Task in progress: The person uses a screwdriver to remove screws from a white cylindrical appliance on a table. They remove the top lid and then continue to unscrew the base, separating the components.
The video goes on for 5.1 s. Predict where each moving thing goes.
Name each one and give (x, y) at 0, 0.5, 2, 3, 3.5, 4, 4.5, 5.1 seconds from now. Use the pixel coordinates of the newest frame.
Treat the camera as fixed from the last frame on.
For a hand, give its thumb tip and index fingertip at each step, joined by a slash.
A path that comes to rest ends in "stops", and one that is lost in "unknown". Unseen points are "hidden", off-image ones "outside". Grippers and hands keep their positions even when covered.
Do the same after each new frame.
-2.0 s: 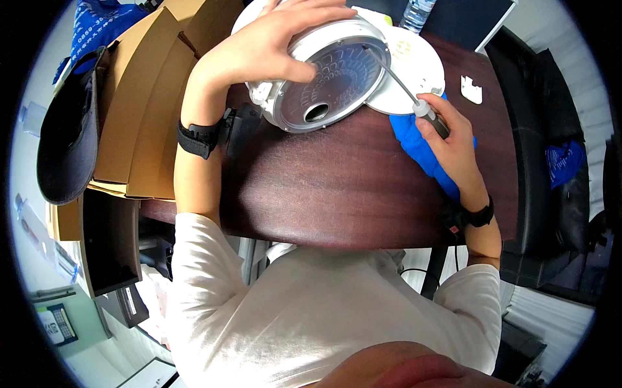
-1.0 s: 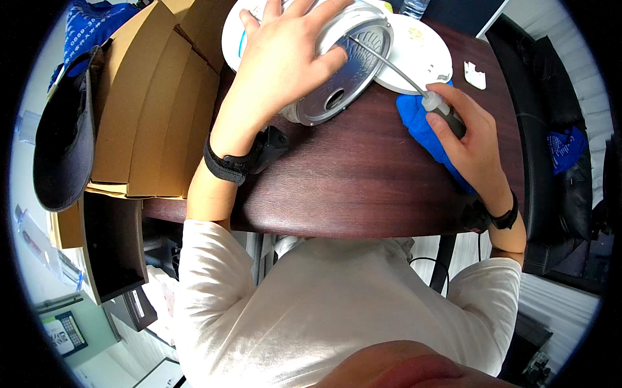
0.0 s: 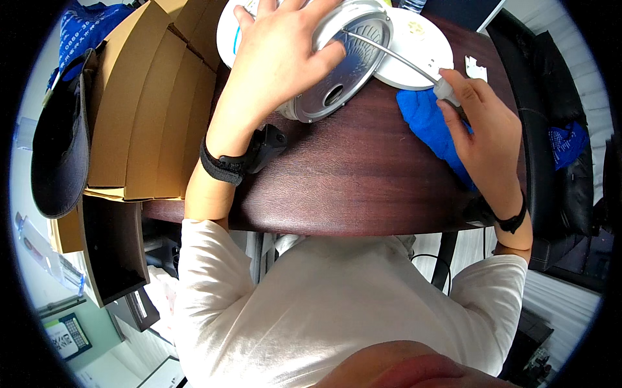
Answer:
white cylindrical appliance: (310, 51) (310, 51) hidden (307, 49) (309, 50) (310, 47) (316, 47) (328, 53)
gray-handled screwdriver: (431, 80) (431, 85) (426, 92) (426, 93) (426, 92) (413, 93) (421, 100) (429, 99)
right hand: (440, 106)/(439, 73) (435, 114)/(438, 77) (445, 108)/(429, 95) (448, 112)/(432, 100) (445, 110)/(428, 100) (433, 114)/(419, 101) (438, 120)/(424, 106) (443, 121)/(443, 104)

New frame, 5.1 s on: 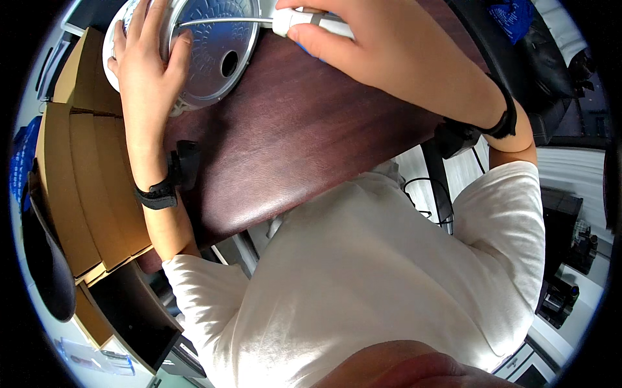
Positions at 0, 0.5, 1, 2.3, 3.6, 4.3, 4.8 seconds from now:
gray-handled screwdriver: (272, 20) (270, 10) (305, 16) outside outside (286, 3) (277, 0)
right hand: (300, 30)/(297, 14) (299, 12)/(296, 14) (344, 12)/(319, 27) outside (320, 10)/outside (317, 15)/outside (308, 13)/outside

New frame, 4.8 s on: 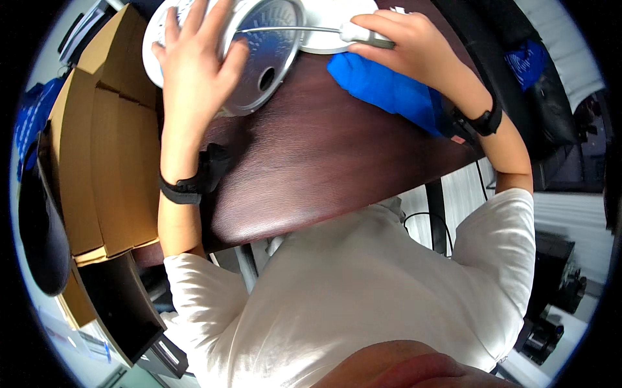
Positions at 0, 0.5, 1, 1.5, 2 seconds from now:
gray-handled screwdriver: (330, 30) (333, 26) (334, 3) (350, 20) outside
left hand: (241, 41)/outside (243, 41)/outside (241, 41)/outside (248, 57)/outside (185, 23)/(160, 9)
right hand: (356, 49)/(353, 25) (356, 39)/(355, 25) (366, 11)/outside (371, 35)/(369, 13) (329, 2)/(314, 7)

